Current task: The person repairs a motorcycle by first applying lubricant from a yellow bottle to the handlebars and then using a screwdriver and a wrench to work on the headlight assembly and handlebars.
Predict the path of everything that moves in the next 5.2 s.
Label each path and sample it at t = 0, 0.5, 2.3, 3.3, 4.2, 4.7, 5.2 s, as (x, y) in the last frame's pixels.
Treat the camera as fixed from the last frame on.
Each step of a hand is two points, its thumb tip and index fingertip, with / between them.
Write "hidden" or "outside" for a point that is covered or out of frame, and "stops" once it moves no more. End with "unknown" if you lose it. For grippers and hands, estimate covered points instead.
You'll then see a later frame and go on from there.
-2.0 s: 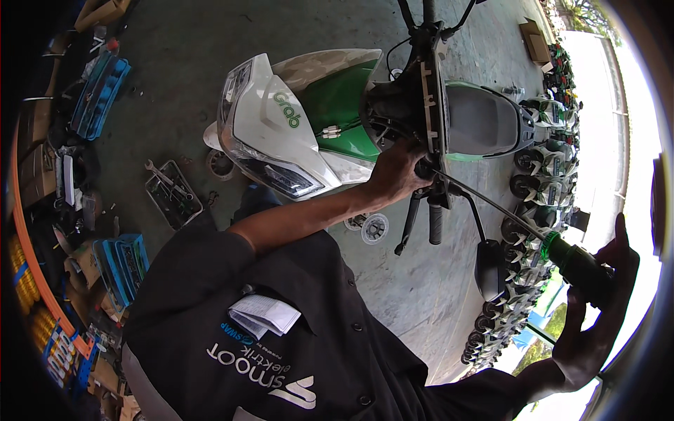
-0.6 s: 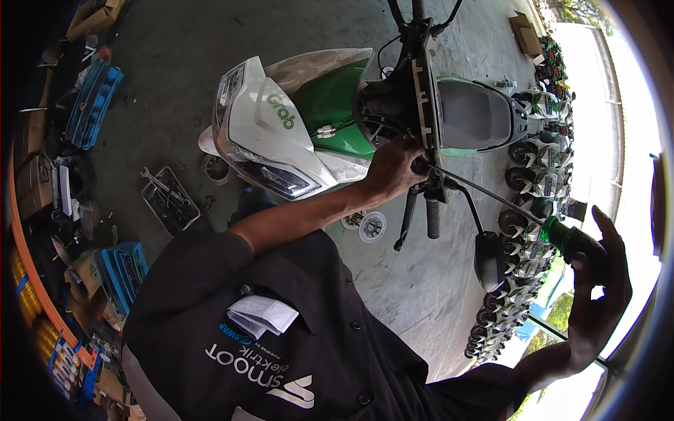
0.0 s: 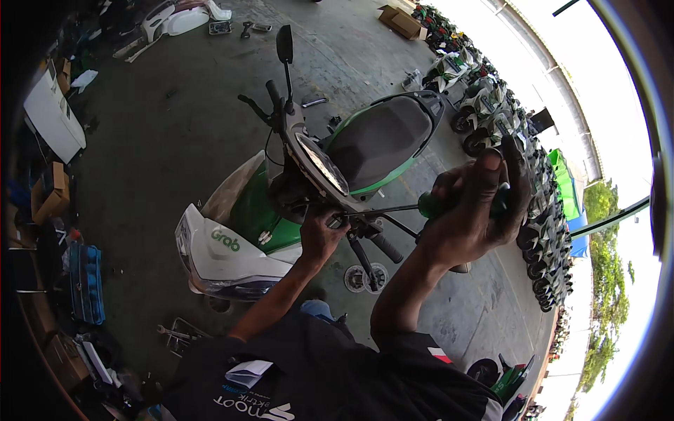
long screwdriver with green and black handle: (425, 206) (417, 210) (272, 343) outside outside stops
left hand: (347, 224)/(341, 214) (344, 224)/(338, 213) (262, 333)/(247, 331) outside outside outside outside
right hand: (494, 161)/(501, 140) (440, 204)/(473, 194) (240, 341)/(222, 324) outside/(194, 418) (205, 420)/(201, 418) (188, 406)/(184, 401) (200, 417)/(197, 414)

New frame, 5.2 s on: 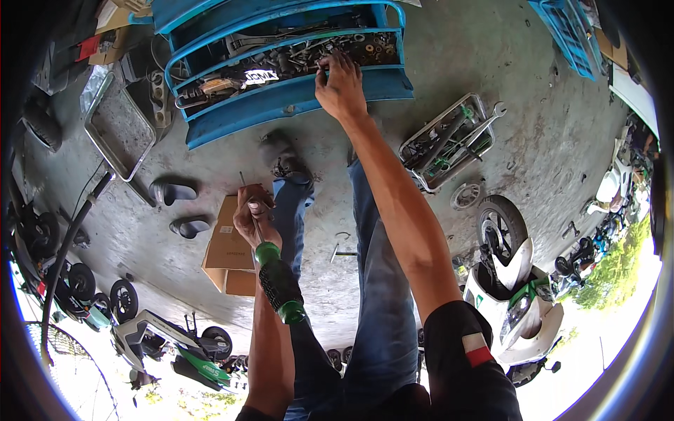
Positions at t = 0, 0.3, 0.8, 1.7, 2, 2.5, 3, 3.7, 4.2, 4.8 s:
long screwdriver with green and black handle: (268, 254) (278, 254) (288, 245) (304, 243) (302, 242) (306, 235) (301, 232) (300, 230) (305, 228) (291, 230)
left hand: (254, 201)/(270, 212) (265, 201)/(279, 212) (273, 187)/(289, 198) (283, 184)/(299, 193) (285, 185)/(300, 191) (284, 175)/(303, 189) (278, 175)/(300, 186) (276, 176)/(298, 191) (280, 172)/(304, 185) (268, 181)/(292, 197)
right hand: (322, 73)/(326, 61) (359, 52)/(379, 38) (333, 76)/(339, 63) (385, 80)/(384, 60) (366, 83)/(365, 64) (371, 73)/(364, 50) (337, 81)/(328, 66) (380, 59)/(375, 43) (345, 72)/(341, 59) (318, 81)/(329, 62)

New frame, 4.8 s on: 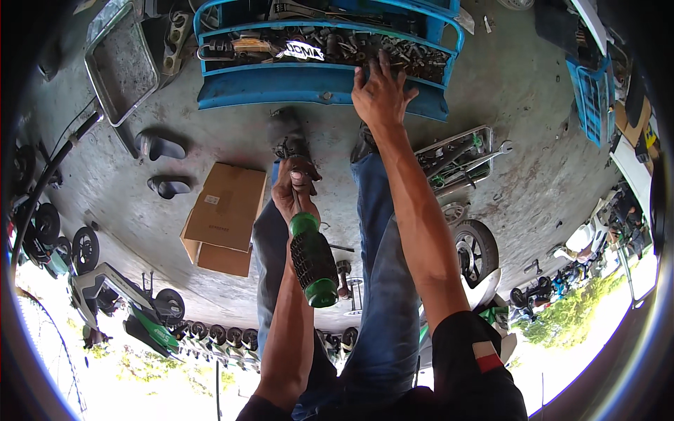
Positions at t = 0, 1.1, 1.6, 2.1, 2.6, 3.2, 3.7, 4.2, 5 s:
long screwdriver with green and black handle: (304, 226) (306, 230) (314, 233) (304, 224) (299, 223) (287, 226) (294, 225) (299, 227) (305, 244)
left hand: (293, 170)/(308, 189) (296, 174)/(314, 190) (307, 172)/(322, 188) (292, 165)/(308, 185) (287, 161)/(304, 182) (270, 167)/(291, 184) (280, 163)/(298, 185) (293, 167)/(309, 185) (311, 180)/(317, 189)
right hand: (358, 73)/(374, 58) (361, 64)/(370, 51) (277, 76)/(279, 51) (371, 64)/(357, 47) (326, 68)/(304, 47) (328, 56)/(327, 37) (326, 52)/(339, 34) (365, 55)/(402, 51) (390, 66)/(412, 55)

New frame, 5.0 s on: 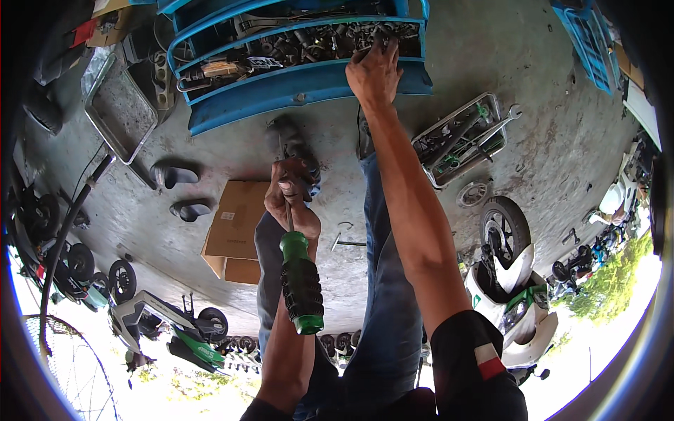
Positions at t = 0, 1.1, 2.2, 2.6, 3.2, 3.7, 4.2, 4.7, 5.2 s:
long screwdriver with green and black handle: (294, 245) (288, 234) (281, 226) (279, 224) (269, 217) (283, 202) (290, 206) (286, 215) (285, 219)
left hand: (285, 183)/(303, 190) (276, 185)/(304, 204) (271, 199)/(295, 209) (273, 192)/(298, 205) (258, 184)/(289, 198) (272, 172)/(301, 186) (284, 173)/(309, 189) (279, 187)/(304, 199) (279, 188)/(303, 206)
right hand: (360, 55)/(381, 39) (363, 53)/(391, 38) (303, 53)/(339, 35) (370, 18)/(403, 30) (337, 52)/(373, 43) (330, 69)/(355, 45) (349, 65)/(375, 38) (348, 60)/(360, 49) (358, 46)/(381, 30)

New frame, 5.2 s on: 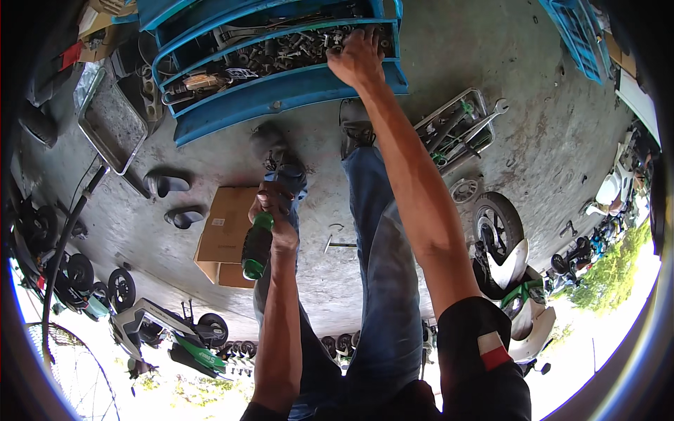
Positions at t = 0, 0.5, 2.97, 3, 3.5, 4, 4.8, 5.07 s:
long screwdriver with green and black handle: (263, 223) (262, 210) (412, 317) (411, 316) (402, 316) stops
left hand: (256, 194)/(282, 210) (270, 181)/(289, 191) (472, 282)/(481, 278) (475, 281)/(484, 277) (476, 280)/(483, 278) (475, 284)/(482, 284) (484, 287)/(488, 285) (481, 286)/(489, 283)
right hand: (332, 48)/(356, 30) (336, 95)/(350, 85) (411, 324)/(405, 318) (411, 322)/(404, 316) (403, 322)/(397, 317) stops

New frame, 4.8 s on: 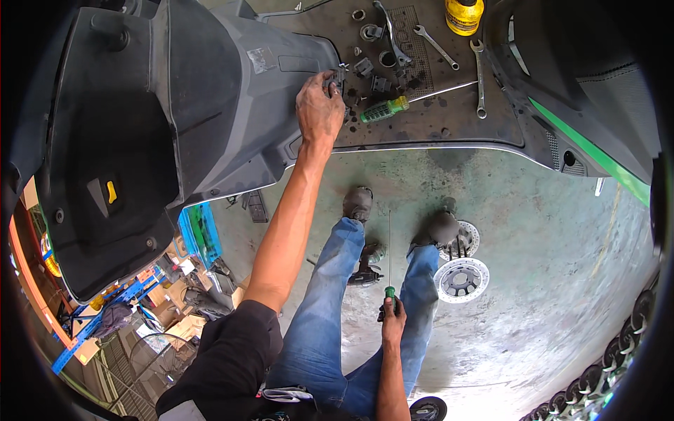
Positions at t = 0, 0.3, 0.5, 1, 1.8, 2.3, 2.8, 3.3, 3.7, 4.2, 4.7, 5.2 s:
long screwdriver with green and black handle: (390, 290) (390, 290) (391, 290) (391, 289) (393, 288) (443, 310) hidden hidden hidden outside hidden hidden
silver brake lever: (391, 35) (391, 35) (391, 35) (379, 33) (329, 34) (329, 46) (329, 46) hidden hidden hidden hidden hidden
left hand: (336, 85)/(330, 73) (377, 74)/(365, 52) (373, 80)/(364, 60) (394, 74)/(390, 55) (381, 23)/(374, 22) (364, 181)/(364, 176) (172, 291)/(175, 275) unknown
right hand: (388, 298)/(387, 298) (388, 298)/(387, 297) (389, 298)/(387, 297) (389, 297)/(388, 297) (391, 296)/(390, 295) (441, 331)/(459, 318) unknown

